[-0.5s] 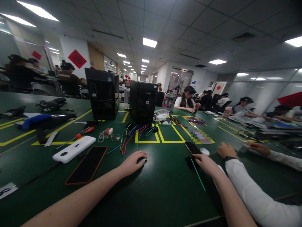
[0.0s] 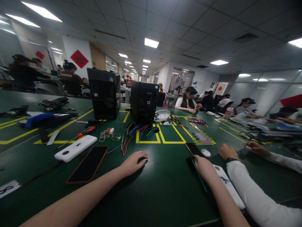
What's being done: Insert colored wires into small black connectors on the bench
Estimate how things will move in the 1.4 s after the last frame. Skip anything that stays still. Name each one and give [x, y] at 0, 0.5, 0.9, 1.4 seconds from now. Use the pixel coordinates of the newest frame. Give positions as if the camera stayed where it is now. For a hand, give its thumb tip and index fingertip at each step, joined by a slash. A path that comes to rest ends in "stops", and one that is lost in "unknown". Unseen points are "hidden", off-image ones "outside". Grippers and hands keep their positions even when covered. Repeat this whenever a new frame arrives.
right hand: [195, 159]/[193, 157] [201, 157]/[201, 153] [199, 164]/[197, 164] [197, 162]/[196, 165]

